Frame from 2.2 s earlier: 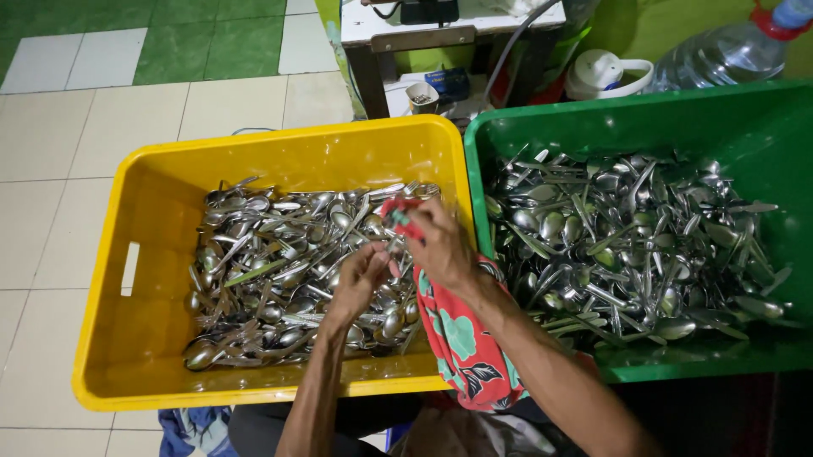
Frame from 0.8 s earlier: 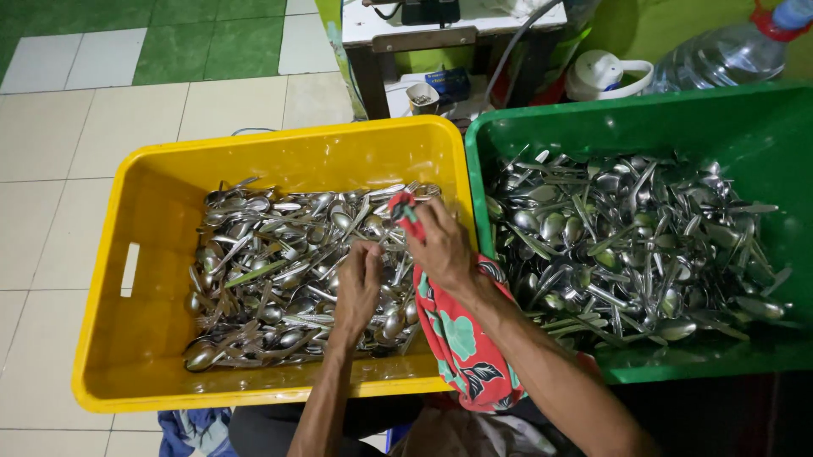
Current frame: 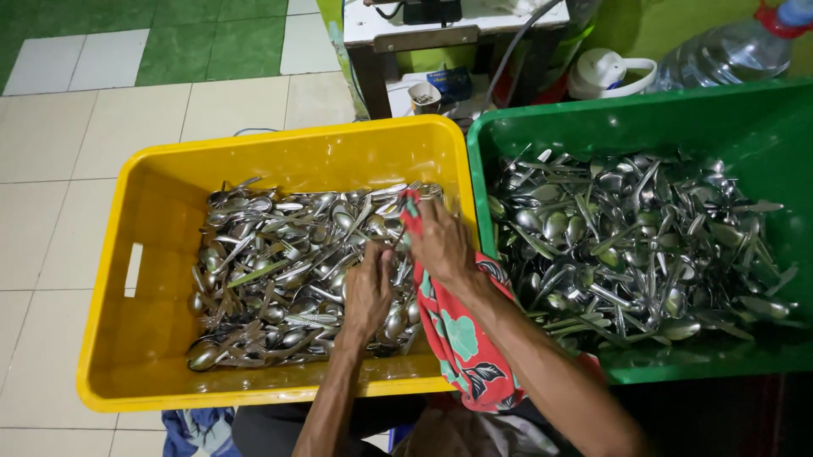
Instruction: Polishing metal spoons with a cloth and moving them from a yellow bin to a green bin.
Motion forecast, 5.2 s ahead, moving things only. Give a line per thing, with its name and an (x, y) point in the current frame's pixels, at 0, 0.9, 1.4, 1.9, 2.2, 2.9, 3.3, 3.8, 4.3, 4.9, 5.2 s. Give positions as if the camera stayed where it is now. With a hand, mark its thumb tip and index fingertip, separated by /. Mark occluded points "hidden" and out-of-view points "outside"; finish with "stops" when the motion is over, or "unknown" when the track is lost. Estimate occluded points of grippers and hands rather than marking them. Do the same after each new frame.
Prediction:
red floral cloth: (460, 330) (463, 340) (459, 334) (451, 321) (453, 327) (455, 334) (460, 336) (466, 348) (458, 344) (456, 349) (449, 336)
metal spoon: (398, 239) (377, 211) (383, 216) (392, 208) (392, 209) (350, 236) (390, 227) (368, 236) (367, 232) (360, 234) (355, 223)
left hand: (386, 253)/(393, 258) (383, 260)/(387, 257) (382, 253)/(387, 255) (395, 254)/(404, 269) (406, 268)/(396, 278) (328, 221)/(333, 208) (395, 230)/(411, 209) (347, 223)/(373, 219) (328, 218)/(336, 213) (345, 222)/(354, 215) (355, 228)/(378, 248)
right hand: (415, 230)/(418, 202) (386, 259)/(388, 256) (412, 223)/(415, 206) (408, 229)/(417, 235) (398, 240)/(414, 253) (387, 244)/(401, 257) (405, 230)/(408, 223) (388, 266)/(379, 253) (379, 273)/(394, 256) (390, 274)/(383, 259) (398, 245)/(407, 232)

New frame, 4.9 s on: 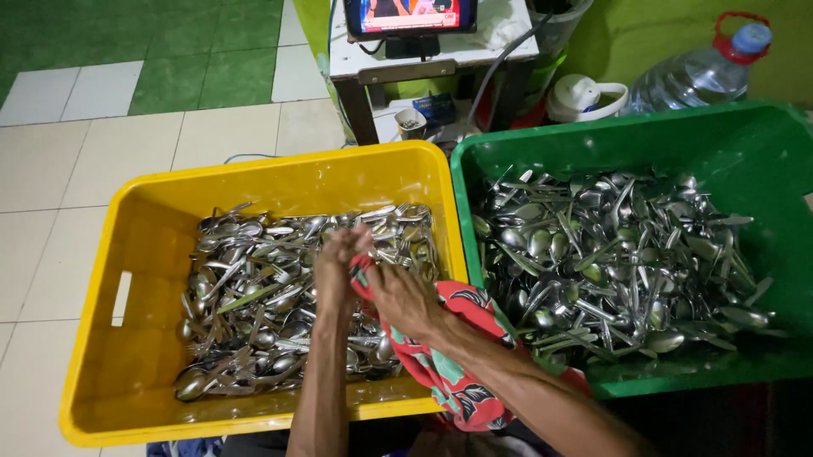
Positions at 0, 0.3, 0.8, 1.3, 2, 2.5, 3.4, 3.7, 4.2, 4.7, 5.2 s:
red floral cloth: (447, 361) (440, 348) (446, 344) (445, 351) (445, 349) (448, 348) (448, 345) (450, 347) (437, 344) (446, 323) (446, 338)
metal spoon: (351, 249) (345, 238) (372, 243) (361, 211) hidden hidden hidden hidden hidden hidden hidden
metal spoon: hidden hidden hidden hidden hidden hidden hidden hidden (311, 260) (368, 224) (389, 218)
left hand: (335, 238)/(345, 231) (346, 243)/(368, 263) (373, 254)/(377, 245) (372, 222)/(374, 205) (331, 264)/(327, 258) (309, 223)/(304, 221) (369, 248)/(360, 241) (390, 261)/(380, 263) (324, 273)/(318, 264) (355, 259)/(357, 264) (374, 262)/(382, 268)
right hand: (381, 288)/(373, 273) (388, 259)/(396, 246) (393, 249)/(398, 234) (384, 283)/(386, 274) (393, 296)/(396, 285) (395, 300)/(398, 284) (399, 301)/(399, 296) (394, 302)/(399, 295) (387, 261)/(396, 236) (425, 224)/(432, 199) (392, 239)/(398, 226)

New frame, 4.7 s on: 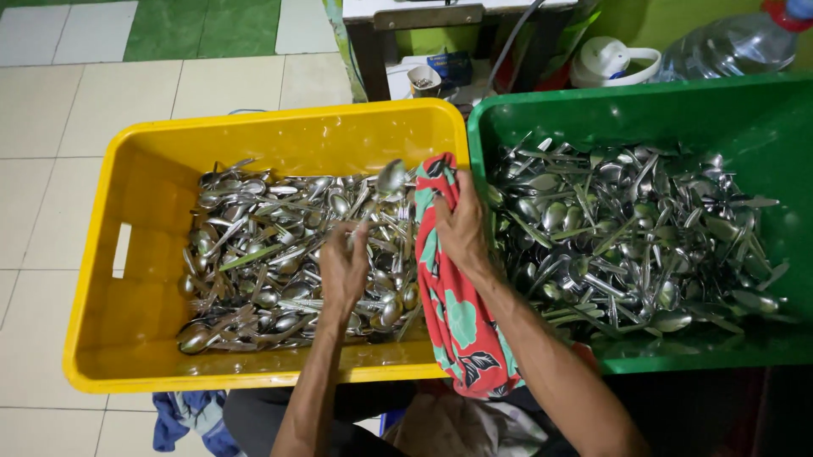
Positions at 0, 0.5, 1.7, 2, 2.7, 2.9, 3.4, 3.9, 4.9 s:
red floral cloth: (455, 300) (455, 315) (458, 304) (456, 319) (460, 323) (460, 326) (458, 323) stops
metal spoon: (380, 196) (403, 189) (393, 216) (384, 221) (384, 225) (399, 203) (402, 192) (363, 193) (361, 247)
left hand: (365, 231)/(367, 236) (385, 235)/(393, 241) (377, 243)/(388, 255) (379, 245)/(388, 255) (388, 246)/(393, 248) (384, 251)/(392, 248) (414, 253)/(407, 231) (421, 254)/(396, 237) (321, 199)/(359, 201)
right hand: (439, 198)/(448, 172) (404, 212)/(412, 198) (434, 190)/(432, 181) (411, 215)/(398, 198) (400, 221)/(388, 205) (394, 229)/(383, 215) (401, 225)/(401, 201) (397, 233)/(394, 209) (412, 227)/(406, 206)

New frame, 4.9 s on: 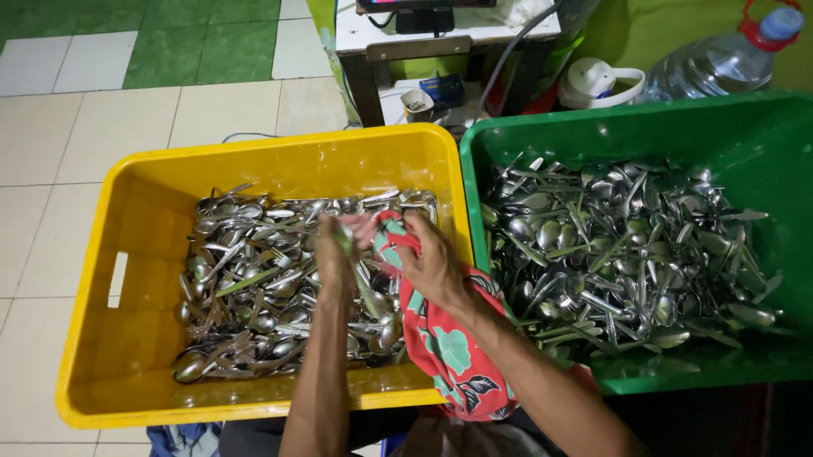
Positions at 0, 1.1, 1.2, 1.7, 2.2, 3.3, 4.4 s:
red floral cloth: (450, 338) (453, 354) (452, 350) (451, 349) (448, 354) (445, 342) (449, 345)
metal spoon: (356, 264) (337, 260) (336, 259) (373, 239) (362, 243) (374, 229) (382, 247)
left hand: (315, 217)/(352, 218) (274, 217)/(298, 213) (275, 214)/(286, 216) (355, 218)/(360, 218) (339, 221)/(350, 219) (365, 243)/(386, 258) (388, 265)/(399, 254)
right hand: (405, 243)/(399, 223) (379, 279)/(365, 267) (373, 289)/(374, 278) (388, 264)/(385, 250) (382, 270)/(382, 261) (393, 237)/(398, 226) (394, 239)/(387, 228)

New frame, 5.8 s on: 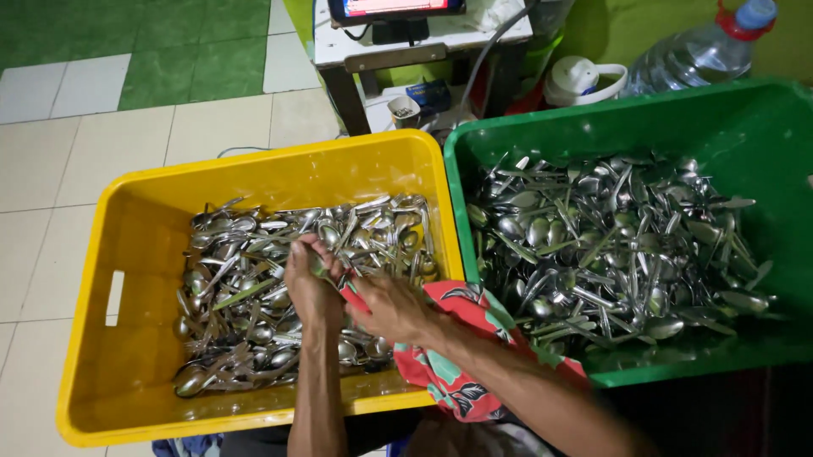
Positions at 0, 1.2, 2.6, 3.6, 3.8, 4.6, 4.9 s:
red floral cloth: (450, 361) (457, 354) (452, 351) (434, 326) (437, 326) (442, 339) (444, 341)
metal spoon: hidden hidden hidden (345, 216) (358, 217) (371, 275) (373, 280)
left hand: (292, 247)/(313, 236) (340, 211)/(330, 210) (318, 257)/(317, 260) (344, 273)/(351, 275) (352, 272)/(358, 274) (370, 310)/(378, 315) (374, 315)/(380, 322)
right hand: (353, 306)/(361, 298) (377, 327)/(398, 333) (379, 325)/(395, 327) (399, 228)/(402, 223) (398, 228)/(404, 218) (382, 235)/(378, 233) (382, 242)/(376, 240)

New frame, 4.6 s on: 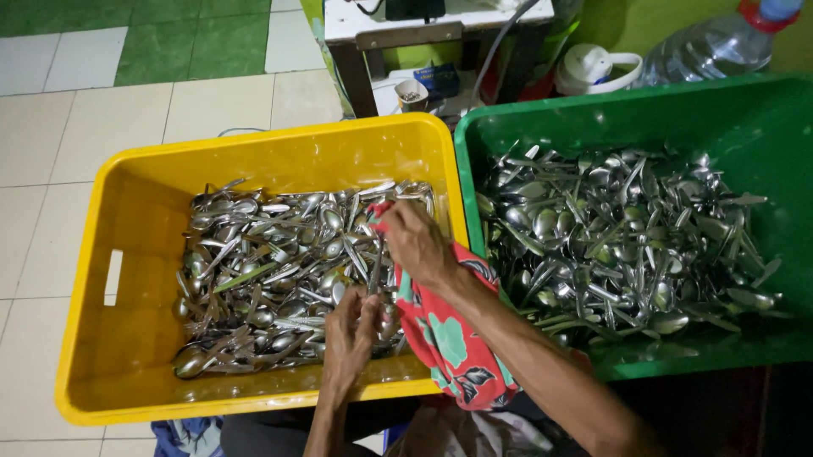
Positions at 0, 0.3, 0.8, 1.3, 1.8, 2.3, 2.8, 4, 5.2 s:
red floral cloth: (447, 330) (449, 332) (431, 320) (431, 319) (431, 318) (435, 326) (435, 333) (452, 348) (457, 349)
metal spoon: (377, 264) (379, 269) (382, 249) (377, 240) (387, 234) (389, 213) (366, 225) (353, 238) (333, 242)
left hand: (376, 300)/(383, 305) (380, 305)/(386, 312) (366, 312)/(382, 313) (377, 296)/(390, 305) (386, 294)/(401, 297) (382, 269)/(350, 252) (354, 207)/(360, 197) (341, 218)/(353, 217) (315, 228)/(325, 220)
right hand: (389, 224)/(385, 221) (389, 231)/(382, 229) (404, 227)/(392, 215) (394, 224)/(402, 204) (403, 215)/(384, 218) (381, 230)/(379, 234) (371, 255)/(375, 263) (370, 278)/(358, 265) (371, 277)/(356, 260)

